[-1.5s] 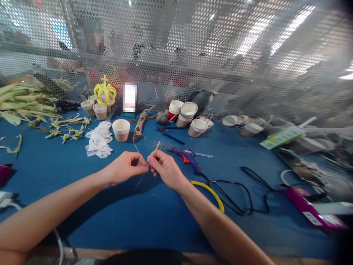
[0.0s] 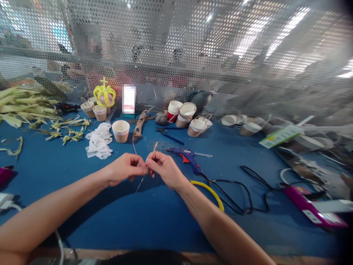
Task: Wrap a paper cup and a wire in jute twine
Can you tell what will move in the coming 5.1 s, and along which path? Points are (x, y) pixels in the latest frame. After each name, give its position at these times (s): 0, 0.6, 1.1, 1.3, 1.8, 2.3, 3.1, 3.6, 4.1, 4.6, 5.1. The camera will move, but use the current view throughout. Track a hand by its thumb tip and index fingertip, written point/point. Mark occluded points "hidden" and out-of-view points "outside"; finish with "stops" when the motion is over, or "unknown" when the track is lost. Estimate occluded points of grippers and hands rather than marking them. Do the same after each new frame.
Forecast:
left hand: (149, 170)/(142, 172) (145, 169)/(141, 171) (148, 169)/(141, 171) (148, 170)/(140, 171) (147, 168)/(142, 170) (149, 168)/(143, 171) (145, 168)/(142, 170) (147, 167)/(142, 171) (148, 168)/(142, 171) (148, 162)/(141, 166) (148, 166)/(142, 168)
right hand: (145, 160)/(148, 164) (145, 159)/(150, 165) (144, 158)/(151, 166) (144, 158)/(151, 166) (145, 156)/(153, 165) (146, 157)/(149, 162) (145, 157)/(151, 165) (145, 158)/(149, 162) (145, 158)/(149, 164) (150, 154)/(145, 155) (148, 156)/(147, 161)

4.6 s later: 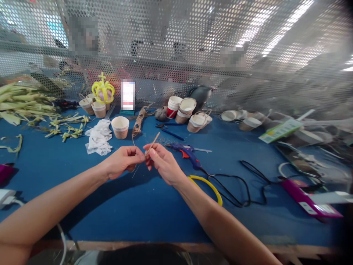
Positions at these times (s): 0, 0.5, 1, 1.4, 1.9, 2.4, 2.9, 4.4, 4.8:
left hand: (148, 157)/(141, 161) (148, 161)/(141, 163) (146, 162)/(143, 163) stops
right hand: (150, 149)/(145, 150) (148, 151)/(147, 156) (146, 152)/(149, 157) stops

